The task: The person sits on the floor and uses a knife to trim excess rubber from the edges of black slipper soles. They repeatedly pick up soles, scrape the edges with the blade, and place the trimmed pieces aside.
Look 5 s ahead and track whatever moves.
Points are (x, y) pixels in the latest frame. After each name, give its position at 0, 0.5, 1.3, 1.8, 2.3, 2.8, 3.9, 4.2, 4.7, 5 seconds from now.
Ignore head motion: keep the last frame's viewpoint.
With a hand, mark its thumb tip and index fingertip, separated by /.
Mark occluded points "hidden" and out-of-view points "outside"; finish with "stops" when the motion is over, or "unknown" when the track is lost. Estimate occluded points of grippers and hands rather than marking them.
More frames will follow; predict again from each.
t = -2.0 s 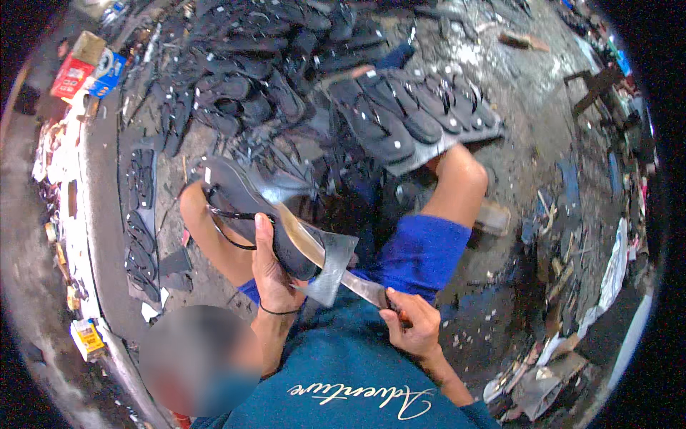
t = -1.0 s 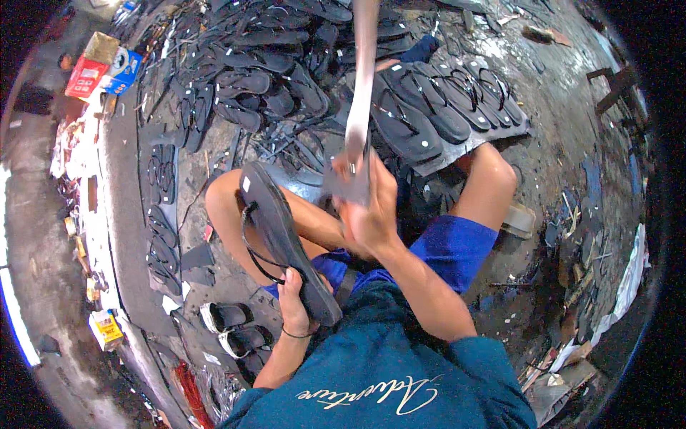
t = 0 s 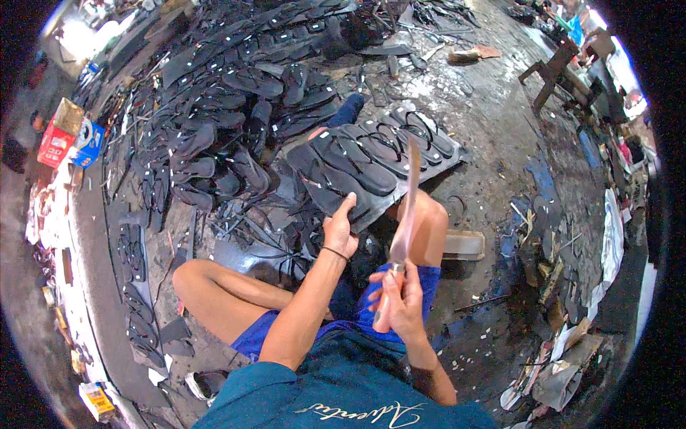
long knife with orange handle: (406, 231) (326, 223) (298, 189) (295, 190) (278, 332) (245, 313) (254, 352) (272, 237) (259, 255) (334, 328)
black flip-flop with round sticker: (324, 180) (279, 180) (287, 201) (150, 278) (230, 347) (243, 346) (279, 390) (239, 347) (225, 289) (251, 289)
black flip-flop with white label: (356, 164) (316, 166) (327, 188) stops
black flip-flop with white label: (384, 153) (351, 159) (360, 170) stops
rubber sheet of black flip-flops: (381, 161) (356, 164) (370, 174) stops
left hand: (349, 196)/(354, 196) (279, 195)/(287, 197) (294, 230)/(304, 227) (129, 320)/(108, 293) (193, 307)/(209, 299) (211, 312)/(210, 293) (313, 396)/(312, 356) (270, 415)/(255, 366) (237, 293)/(253, 279) (257, 292)/(270, 282)
right hand: (386, 277)/(396, 259) (341, 276)/(349, 266) (305, 212)/(310, 206) (303, 219)/(306, 213) (333, 360)/(327, 343) (310, 341)/(306, 323) (328, 361)/(310, 343) (321, 322)/(309, 296) (327, 320)/(322, 295) (369, 358)/(371, 343)

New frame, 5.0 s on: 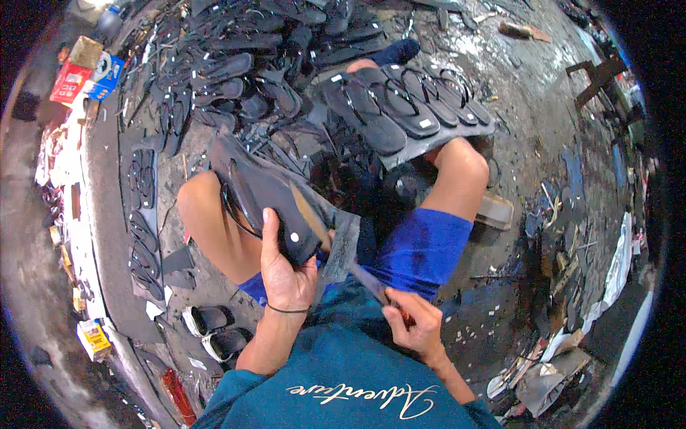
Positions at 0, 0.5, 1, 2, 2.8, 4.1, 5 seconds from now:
long knife with orange handle: (354, 268) (277, 219) (286, 232) (277, 141) (299, 254) (348, 230) (326, 178)
black flip-flop with round sticker: (270, 204) (265, 218) (269, 222) (273, 238) (269, 287) (263, 202) (249, 182)
left hand: (273, 215)/(289, 205) (265, 241)/(282, 230) (260, 250)/(280, 242) (278, 277)/(284, 264) (214, 230)/(232, 220) (269, 208)/(283, 200) (271, 204)/(275, 186)
right hand: (386, 308)/(392, 291) (344, 270)/(335, 241) (352, 281)/(350, 261) (275, 123)/(281, 121) (354, 279)/(358, 260) (390, 288)/(398, 268) (357, 237)/(352, 224)

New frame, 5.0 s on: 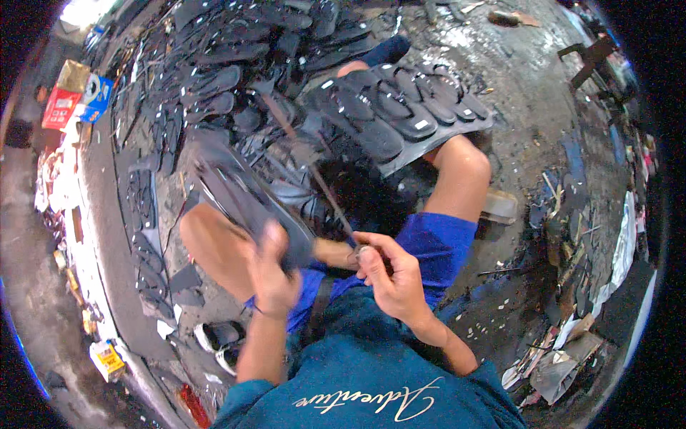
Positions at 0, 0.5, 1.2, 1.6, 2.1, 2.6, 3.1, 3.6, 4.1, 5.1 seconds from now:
long knife with orange handle: (327, 193) (421, 173) (352, 120) (345, 125) (336, 107) (331, 176) (300, 284) (250, 207) (289, 203) (230, 161)
black flip-flop with round sticker: (249, 198) (268, 64) stops
black flip-flop with white label: (359, 121) (338, 103) (335, 116) (338, 124) (334, 124) (263, 192) (261, 241) (261, 240) (283, 270) (268, 290)
black flip-flop with white label: (399, 107) (384, 95) (381, 103) stops
rubber sheet of black flip-flops: (405, 113) (407, 102) (406, 103) (407, 108) (415, 102) stops
left hand: (273, 226)/(275, 204) (357, 111)/(365, 117) (343, 126)/(353, 134) (348, 137)/(356, 140) (338, 135)/(353, 142) (270, 221)/(289, 220) (264, 269)/(287, 265) (256, 255)/(287, 268) (237, 215)/(240, 199) (217, 234)/(216, 206)
right hand: (363, 252)/(357, 238) (413, 246)/(418, 224) (372, 180)/(380, 184) (362, 189)/(366, 178) (357, 134)/(351, 126) (353, 197)/(345, 179) (368, 311)/(363, 289) (311, 238)/(308, 216) (297, 242)/(302, 196) (312, 216)/(309, 189)

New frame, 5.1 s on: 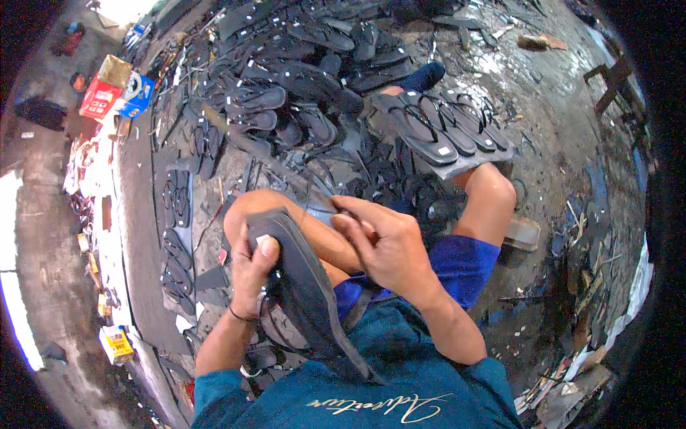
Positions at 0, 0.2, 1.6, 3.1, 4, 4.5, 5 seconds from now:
long knife with orange handle: (284, 174) (341, 209) (471, 178) (335, 167) (277, 217) (342, 295) (319, 279)
black flip-flop with white label: (305, 292) (208, 268) (128, 198) (347, 292) (307, 315) (266, 302) (303, 313)
left hand: (266, 237)/(264, 213) (246, 227)/(242, 195) (162, 218)/(146, 204) (340, 338)/(346, 301) (279, 243)/(294, 233) (274, 265)/(284, 247) (316, 292)/(324, 275)
right hand: (353, 230)/(352, 206) (395, 269)/(398, 245) (474, 239)/(457, 216) (344, 249)/(350, 231) (345, 258)/(346, 235) (393, 322)/(396, 303) (401, 305)/(401, 278)

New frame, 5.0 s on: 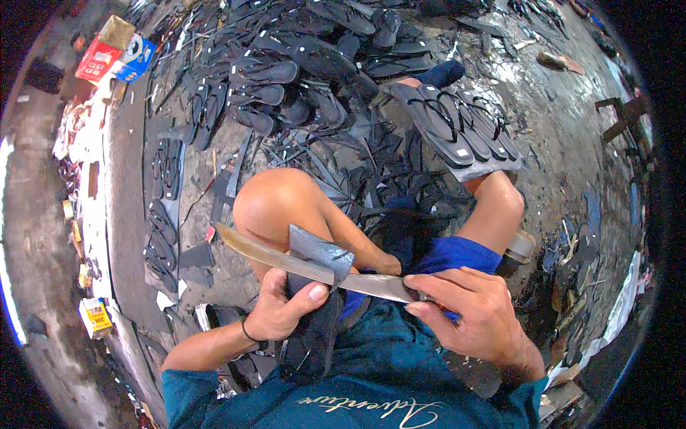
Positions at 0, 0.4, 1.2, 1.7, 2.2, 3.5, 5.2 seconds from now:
long knife with orange handle: (327, 276) (338, 242) (377, 290) (345, 254) (502, 227) (466, 262) (390, 128)
black flip-flop with white label: (311, 316) (315, 253) (308, 233) (300, 241) (321, 63) stops
black flip-flop with white label: (437, 129) (437, 129) (437, 129) (437, 129) (437, 128) (378, 109) (392, 139)
rubber sheet of black flip-flops: (463, 130) (463, 130) (463, 130) (463, 130) (475, 137) (449, 123) (462, 133)
left hand: (320, 289)/(329, 270) (339, 281)/(325, 241) (316, 243)/(339, 237) (298, 259)/(314, 249) (438, 129)/(445, 142) (374, 121)/(375, 125) (387, 154)/(395, 158)
right hand: (413, 310)/(417, 282) (392, 276)/(376, 207) (413, 332)/(424, 315) (371, 288)/(375, 270) (492, 248)/(485, 252) (450, 295)/(463, 277) (397, 185)/(402, 189)

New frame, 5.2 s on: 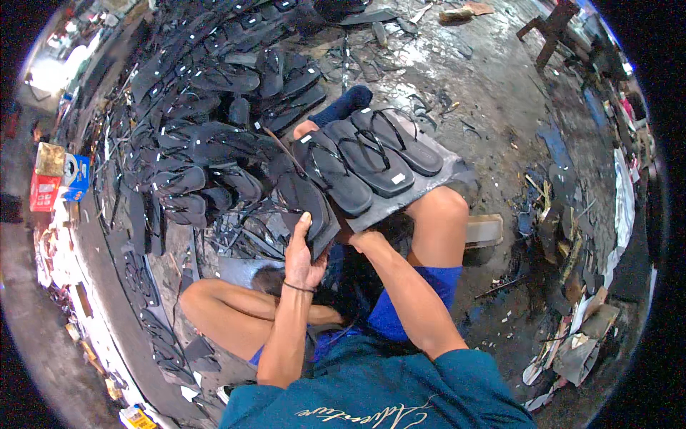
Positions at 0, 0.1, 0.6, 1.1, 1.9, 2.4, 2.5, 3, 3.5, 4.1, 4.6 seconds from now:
long knife with orange handle: (305, 177) (298, 169) (307, 182) (292, 356) (278, 312) (304, 380) (295, 383) (336, 227) (340, 319) (295, 342) (306, 353)
black flip-flop with white label: (301, 199) (301, 201) (175, 278) (256, 394) (229, 407) (285, 421) (291, 421) (256, 400) (245, 354) (271, 343) (269, 351)
left hand: (305, 213)/(316, 212) (300, 215)/(311, 211) (176, 359)/(105, 328) (213, 346)/(218, 330) (217, 359)/(211, 326) (305, 403)/(303, 377) (317, 407)/(316, 380) (313, 419)/(299, 394) (244, 322)/(250, 307) (277, 351)/(290, 335) (269, 360)/(288, 349)
right hand: (331, 232)/(341, 230) (306, 207)/(313, 204) (309, 200)/(312, 195) (352, 373)/(347, 359) (347, 351)/(341, 334) (376, 393)/(370, 376) (362, 396)/(355, 377) (317, 347)/(320, 331) (392, 355)/(395, 337) (341, 366)/(341, 349) (351, 370)/(349, 354)

